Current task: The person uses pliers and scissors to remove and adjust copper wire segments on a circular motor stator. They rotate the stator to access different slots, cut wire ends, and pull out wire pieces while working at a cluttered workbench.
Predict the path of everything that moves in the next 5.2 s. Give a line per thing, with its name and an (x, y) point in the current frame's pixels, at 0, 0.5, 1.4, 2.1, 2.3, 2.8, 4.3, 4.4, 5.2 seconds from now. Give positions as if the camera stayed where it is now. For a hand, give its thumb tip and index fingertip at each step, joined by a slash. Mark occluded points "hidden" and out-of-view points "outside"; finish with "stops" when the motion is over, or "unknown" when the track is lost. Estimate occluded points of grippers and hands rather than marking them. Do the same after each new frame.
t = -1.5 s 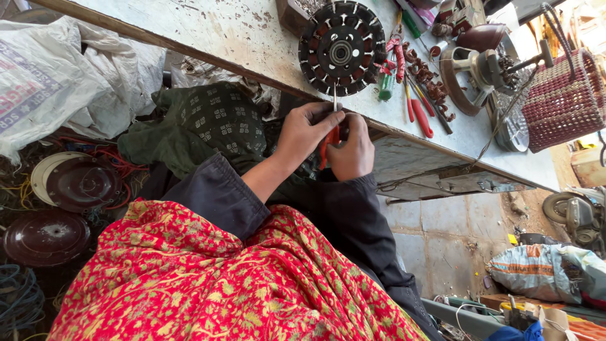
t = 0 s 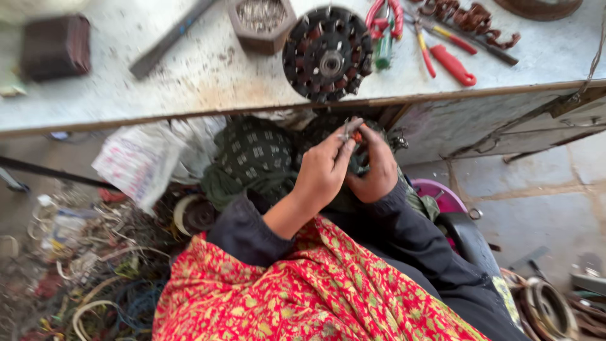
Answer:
orange-handled scissors: (352, 136) (347, 139) (343, 147) (350, 147) (351, 142) (359, 142) stops
left hand: (353, 140)/(357, 119) (398, 34)/outside (307, 25)/outside (304, 24)/(301, 14) (302, 23)/(300, 16) (295, 21)/(290, 10) (294, 21)/(286, 7) (294, 22)/(286, 9) (300, 26)/(286, 12)
right hand: (344, 160)/(361, 126) (339, 160)/(346, 131) (342, 171)/(340, 140) (340, 168)/(345, 132) (344, 158)/(359, 122) (352, 162)/(351, 131) (347, 149)/(349, 141) (343, 150)/(349, 140) (349, 148)/(346, 141)

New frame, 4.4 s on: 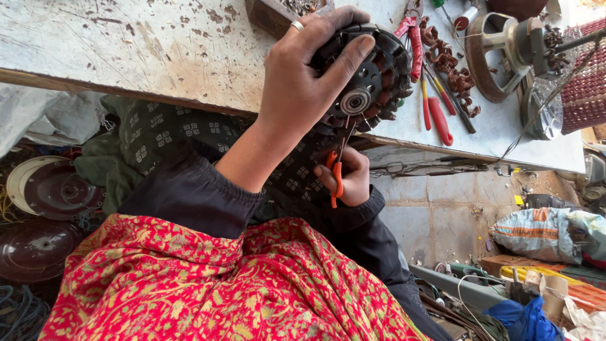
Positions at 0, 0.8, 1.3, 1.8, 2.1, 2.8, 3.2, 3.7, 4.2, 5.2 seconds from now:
round black motor stator: (361, 79) (355, 83) (358, 87) (356, 93) (355, 90) (358, 90) (359, 92) (348, 85) (351, 74) (361, 72)
orange-handled scissors: (339, 161) (336, 162) (342, 166) (341, 163) (339, 164) (338, 169) (334, 167) (327, 193) (328, 173) (337, 160)
left hand: (368, 45)/(358, 18) (369, 51)/(358, 24) (369, 52)/(361, 26) (374, 58)/(362, 29) (375, 59)/(361, 31) (371, 51)/(360, 27) (376, 56)/(363, 30) (358, 47)/(347, 22) (343, 36)/(338, 14) (331, 32)/(339, 18)
right hand: (317, 171)/(323, 160) (320, 168)/(320, 161) (327, 194)/(323, 182) (316, 174)/(329, 147) (319, 168)/(325, 154) (319, 189)/(317, 150) (310, 175)/(313, 172) (307, 213)/(308, 183) (310, 193)/(309, 169) (310, 169)/(333, 147)

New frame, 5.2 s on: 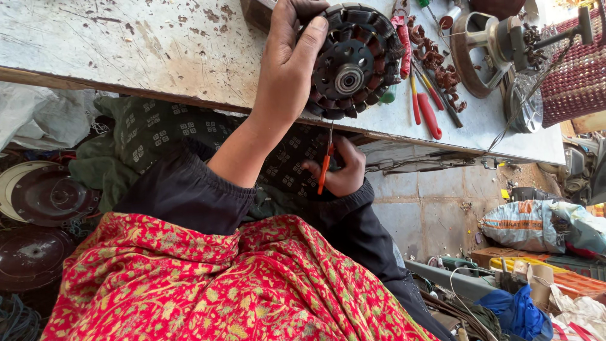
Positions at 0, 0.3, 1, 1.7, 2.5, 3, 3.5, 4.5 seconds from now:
round black motor stator: (349, 62) (353, 62) (351, 62) (353, 66) (356, 70) (357, 70) (348, 71) (335, 62)
orange-handled scissors: (329, 153) (326, 153) (327, 151) (320, 153) (333, 151) (326, 152) (321, 148) (308, 142)
left hand: (319, 25)/(326, 11) (324, 23)/(328, 16) (329, 22)/(333, 6) (344, 30)/(339, 7) (349, 41)/(343, 14) (351, 38)/(343, 11) (344, 81)/(326, 34) (328, 177)/(310, 128)
right hand: (303, 164)/(325, 141) (300, 162)/(322, 142) (300, 158)/(325, 137) (294, 172)/(303, 147) (313, 171)/(309, 150) (302, 172)/(308, 145) (300, 157)/(302, 144) (292, 149)/(295, 141)

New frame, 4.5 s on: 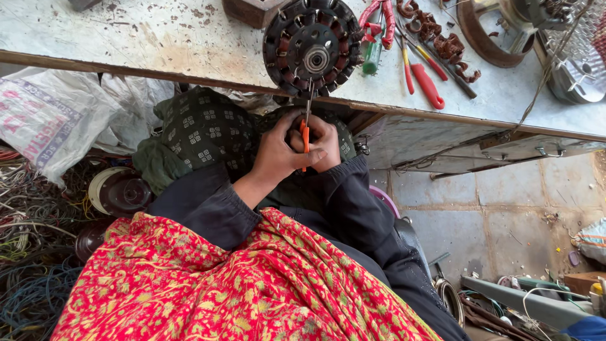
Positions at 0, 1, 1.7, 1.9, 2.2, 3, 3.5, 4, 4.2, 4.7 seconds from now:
round black motor stator: (312, 47) (312, 47) (327, 51) (315, 47) (308, 51) (314, 47) (316, 49) (316, 48) (318, 48) (323, 46)
orange-handled scissors: (306, 126) (308, 127) (301, 152) (303, 149) (307, 147) (319, 141) (320, 142) (320, 142) (320, 140) (319, 132)
left hand: (322, 153)/(305, 112) (329, 152)/(307, 121) (358, 30)/outside (340, 15)/outside (311, 20)/outside (305, 15)/outside (303, 15)/outside (300, 14)/outside (301, 14)/(304, 1) (299, 12)/outside
right hand: (295, 136)/(298, 130) (296, 138)/(298, 130) (285, 171)/(291, 162) (287, 170)/(294, 159) (290, 168)/(299, 154) (300, 161)/(309, 148) (299, 159)/(309, 147) (299, 160)/(311, 150) (301, 159)/(311, 149) (301, 150)/(314, 147)

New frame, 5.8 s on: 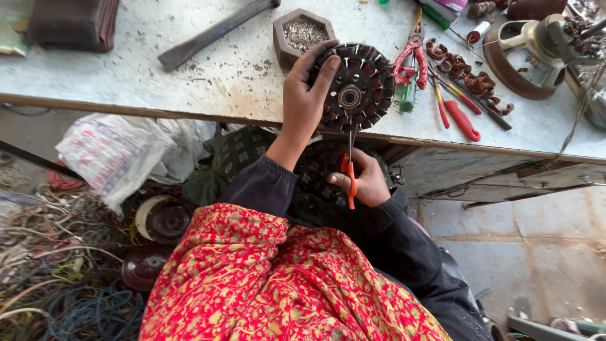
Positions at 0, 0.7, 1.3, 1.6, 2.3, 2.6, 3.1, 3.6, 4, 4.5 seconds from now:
orange-handled scissors: (349, 163) (352, 158) (345, 154) (347, 154) (355, 161) (358, 164) (315, 138) (257, 103) (273, 66) (246, 89)
small pliers with red and yellow handles: (447, 92) (447, 92) (447, 92) (447, 92) (447, 92) (447, 92) (447, 92) (444, 88) (519, 92) (390, 166)
left hand: (335, 65)/(336, 46) (355, 166)/(332, 145) (364, 186)/(350, 157) (366, 180)/(349, 150) (365, 153)/(366, 142) (375, 160)/(373, 145) (380, 168)/(392, 144) (274, 94)/(271, 59) (297, 71)/(270, 45) (318, 87)/(314, 72)
right hand: (329, 179)/(339, 164) (335, 168)/(346, 167) (331, 167)/(340, 160) (334, 164)/(339, 157) (344, 172)/(359, 149) (355, 169)/(370, 155) (386, 211)/(398, 164) (440, 105)/(448, 106) (526, 122)/(520, 127) (419, 184)/(401, 168)

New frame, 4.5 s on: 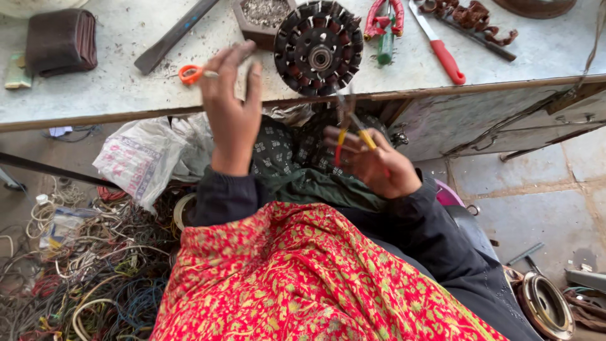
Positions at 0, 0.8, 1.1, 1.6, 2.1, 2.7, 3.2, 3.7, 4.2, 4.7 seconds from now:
round black motor stator: (318, 48) (318, 48) (316, 50) (308, 53) (313, 52) (318, 65) (319, 66) (317, 66) (319, 51) (306, 50)
small pliers with red and yellow handles: (352, 134) (339, 136) (336, 134) (334, 134) (341, 133) (345, 141) (345, 135) (346, 131) (351, 119) (337, 112)
left hand: (259, 62)/(253, 47) (279, 81)/(254, 54) (288, 37)/(265, 3) (269, 27)/(278, 6) (269, 27)/(273, 8) (269, 42)/(274, 21) (269, 43)/(272, 24) (268, 43)/(271, 23) (281, 42)/(250, 10) (328, 126)/(322, 116)
right hand: (378, 149)/(361, 135) (341, 158)/(341, 147) (332, 158)/(334, 147) (324, 151)/(330, 141) (322, 150)/(333, 125) (324, 157)/(328, 132) (326, 150)/(330, 127) (313, 149)/(325, 128) (318, 136)/(332, 118) (319, 138)/(334, 106)

